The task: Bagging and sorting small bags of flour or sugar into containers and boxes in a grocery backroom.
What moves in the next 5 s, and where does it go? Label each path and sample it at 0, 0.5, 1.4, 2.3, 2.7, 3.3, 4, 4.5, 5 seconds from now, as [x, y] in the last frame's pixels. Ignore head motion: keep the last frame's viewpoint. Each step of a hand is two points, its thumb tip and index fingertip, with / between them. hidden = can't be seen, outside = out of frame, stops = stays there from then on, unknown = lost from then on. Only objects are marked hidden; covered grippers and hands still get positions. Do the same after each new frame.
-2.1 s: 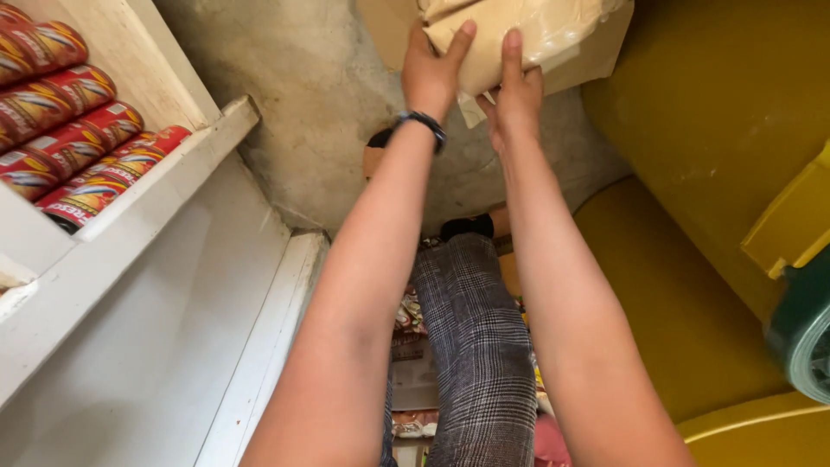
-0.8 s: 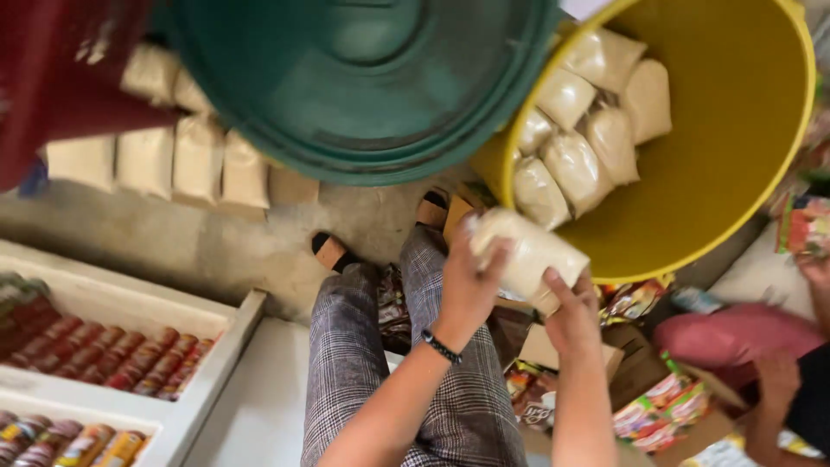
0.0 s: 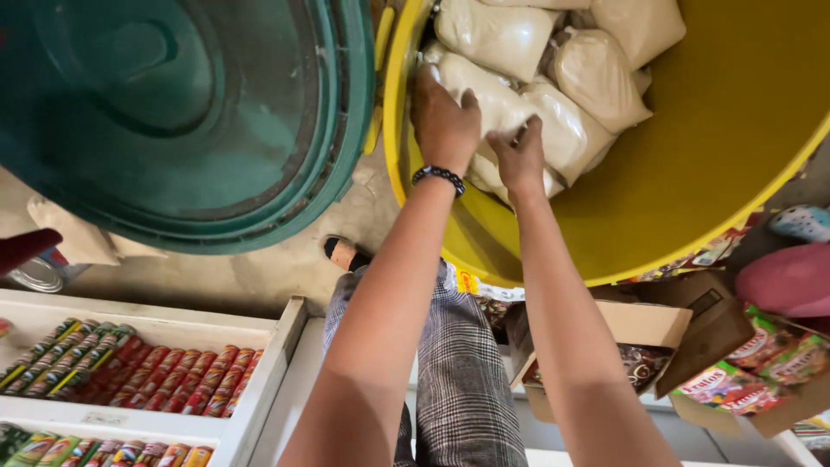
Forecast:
clear bag of cream-colored sugar: [482, 101] [461, 82] [468, 105] stops
clear bag of cream-colored sugar: [164, 241] [164, 241] [164, 241] [164, 241] [178, 232] [199, 235] [212, 285] [229, 383] [353, 400]
clear bag of cream-colored sugar: [210, 236] [210, 236] [210, 236] [210, 236] [210, 236] [215, 240] [211, 302] [206, 382] [310, 385]
left hand: [471, 93]/[429, 63] [451, 107]/[439, 76] [198, 382]/[185, 370] [197, 274]/[196, 277] [187, 244]/[191, 250] [206, 246]/[219, 253] [218, 302]/[237, 286] [185, 428]/[162, 387] [322, 457]/[289, 362]
right hand: [491, 133]/[521, 115] [466, 142]/[480, 92] [212, 352]/[206, 333] [183, 235]/[171, 223] [179, 206]/[163, 196] [196, 217]/[208, 189] [212, 265]/[219, 239] [268, 310]/[283, 288] [416, 366]/[433, 329]

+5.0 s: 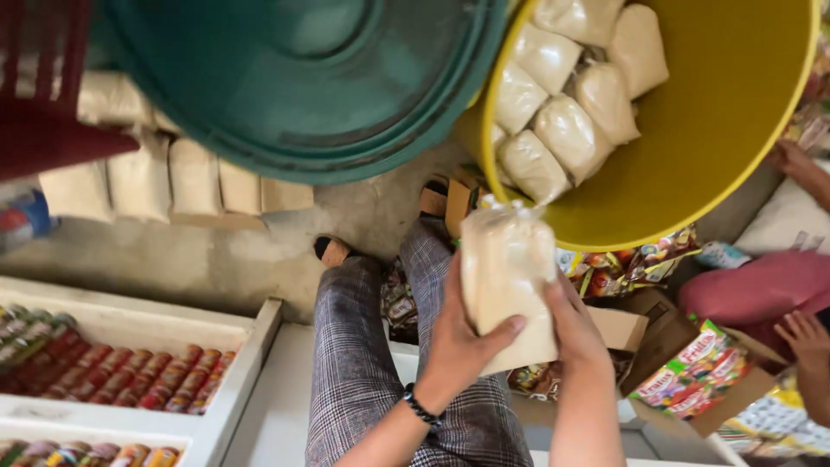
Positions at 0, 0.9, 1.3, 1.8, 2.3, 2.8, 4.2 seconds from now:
clear bag of cream-colored sugar: [515, 292] [587, 147] [581, 140] [601, 143] [597, 156] [587, 151] [559, 158]
clear bag of cream-colored sugar: [477, 272] [536, 125] [528, 112] [525, 119] stops
left hand: [523, 320]/[459, 248] [569, 142]/[549, 137] [558, 110]/[539, 117] [593, 157]/[596, 128] [584, 147]/[593, 131] [574, 174]/[584, 122] [390, 236]/[398, 221]
right hand: [546, 284]/[540, 265] [574, 146]/[564, 103] [559, 142]/[570, 119] [611, 169]/[610, 142] [597, 193]/[620, 159] [580, 197]/[620, 159] [417, 235]/[408, 219]

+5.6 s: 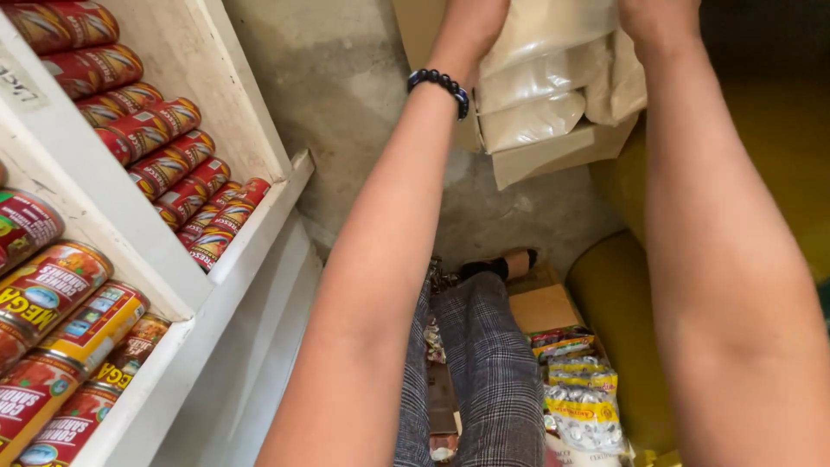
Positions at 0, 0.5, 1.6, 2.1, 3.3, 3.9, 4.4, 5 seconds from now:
clear bag of cream-colored sugar: [545, 26] [523, 209] outside outside outside outside stops
pair of clear sugar bags: hidden hidden hidden hidden hidden hidden [781, 135] outside
right hand: outside/[629, 3] [576, 240]/[595, 225] outside outside outside outside outside/[761, 448] [608, 15]/outside

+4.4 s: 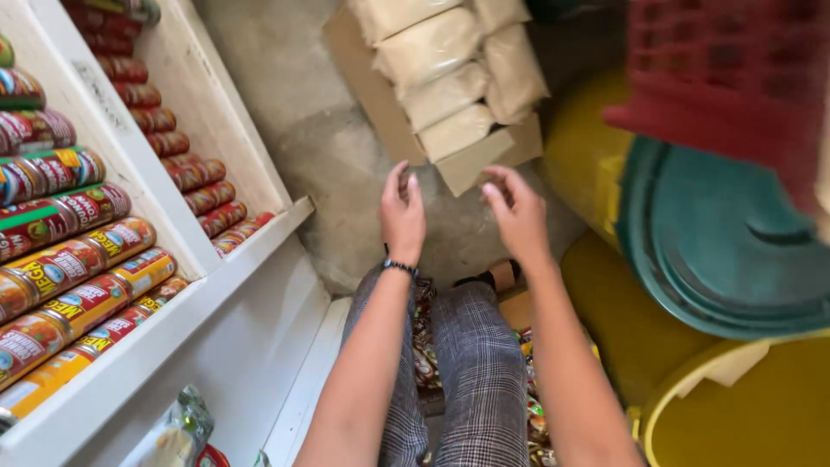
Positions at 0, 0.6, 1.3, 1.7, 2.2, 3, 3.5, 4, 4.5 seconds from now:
pair of clear sugar bags: [428, 48] [417, 52] [419, 76] [415, 78] [424, 206] outside outside outside outside
left hand: [414, 177]/[407, 162] [393, 73]/[378, 67] [409, 102]/[395, 99] [408, 87]/[395, 94] [404, 215]/[407, 216] outside outside outside [815, 455]/outside
right hand: [487, 187]/[485, 170] [459, 60]/[474, 33] [449, 80]/[469, 60] [435, 67]/[456, 53] [452, 214]/[473, 219] outside outside outside outside/[777, 465]

